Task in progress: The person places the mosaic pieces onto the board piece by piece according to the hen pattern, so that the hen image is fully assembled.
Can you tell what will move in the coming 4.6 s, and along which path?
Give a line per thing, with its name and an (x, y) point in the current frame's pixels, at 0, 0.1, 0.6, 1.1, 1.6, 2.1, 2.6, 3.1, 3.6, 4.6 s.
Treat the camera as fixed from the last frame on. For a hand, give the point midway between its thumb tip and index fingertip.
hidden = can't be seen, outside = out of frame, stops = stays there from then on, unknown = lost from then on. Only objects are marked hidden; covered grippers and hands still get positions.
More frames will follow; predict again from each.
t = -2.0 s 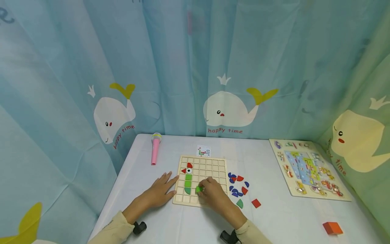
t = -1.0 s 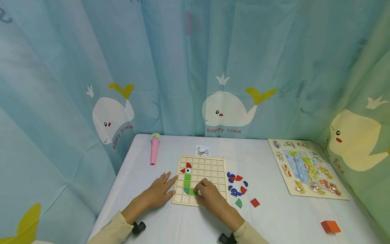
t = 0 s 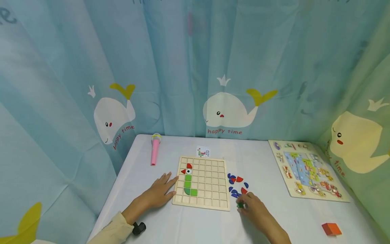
dark green quarter-circle tile: (240, 205) (241, 205) (242, 206) (237, 199) (216, 192) (203, 192) stops
right hand: (245, 206) (244, 207) (247, 209) (241, 201) (222, 195) (208, 196) (207, 195) (210, 194) (217, 190) (248, 183)

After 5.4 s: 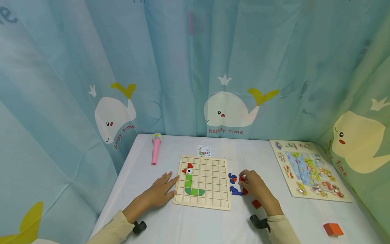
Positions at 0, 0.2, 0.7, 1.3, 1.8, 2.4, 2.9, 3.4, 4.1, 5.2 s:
red quarter-circle tile: (241, 179) (241, 179) (241, 179) (209, 179) (196, 183) stops
red square tile: (256, 204) (256, 204) (256, 204) (256, 204) (256, 204) (256, 204) (256, 204) hidden hidden (258, 196)
right hand: (247, 181) (247, 180) (248, 181) (217, 182) (203, 186) (201, 186) (202, 186) (226, 183) (253, 188) (264, 197)

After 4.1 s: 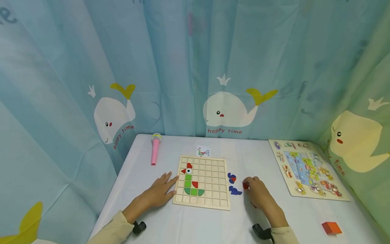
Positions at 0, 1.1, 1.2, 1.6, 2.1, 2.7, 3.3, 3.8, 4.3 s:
red square tile: hidden (257, 195) (257, 195) (255, 185) (220, 181) (201, 185) stops
right hand: (252, 187) (263, 197) (263, 196) (262, 185) (228, 182) (209, 186) (208, 186) (211, 187) (250, 185)

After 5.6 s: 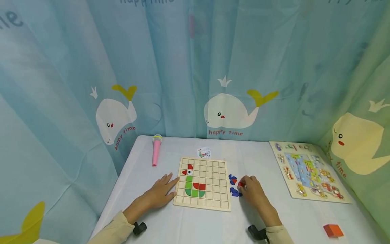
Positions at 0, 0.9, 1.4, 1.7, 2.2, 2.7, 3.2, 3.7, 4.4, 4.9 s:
red quarter-circle tile: (241, 184) (209, 186) stops
red triangle tile: (234, 181) (234, 181) (234, 181) (234, 181) (235, 180) (237, 182) (238, 182) (216, 186) (195, 198) (193, 201)
right hand: (247, 186) (216, 190) (217, 190) (222, 187) (242, 183) (246, 183) (247, 184) (223, 188) (202, 200) (201, 202)

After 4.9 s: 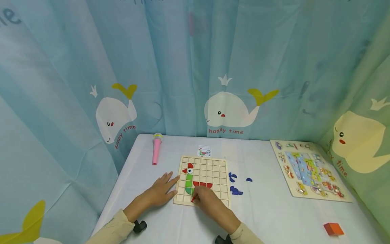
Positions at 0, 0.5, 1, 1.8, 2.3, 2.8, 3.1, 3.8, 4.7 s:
blue semicircle tile: (249, 180) (249, 180) (249, 180) (248, 179) (248, 179) (247, 180) (245, 177) (213, 177) (210, 179)
right hand: (201, 201) (201, 202) (201, 199) (255, 179) (254, 180) (255, 181) (252, 180) (220, 179) (216, 181)

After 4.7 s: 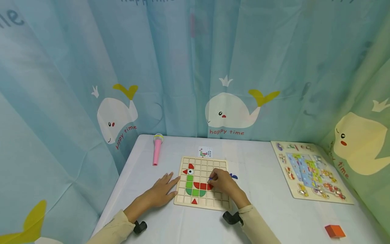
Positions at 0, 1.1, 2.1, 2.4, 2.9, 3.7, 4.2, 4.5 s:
blue semicircle tile: (235, 177) (235, 177) (235, 175) (235, 175) (239, 175) (225, 174) (219, 175) (219, 174)
right hand: (217, 182) (218, 180) (246, 179) (242, 176) (247, 177) (231, 176) (225, 177) (224, 177)

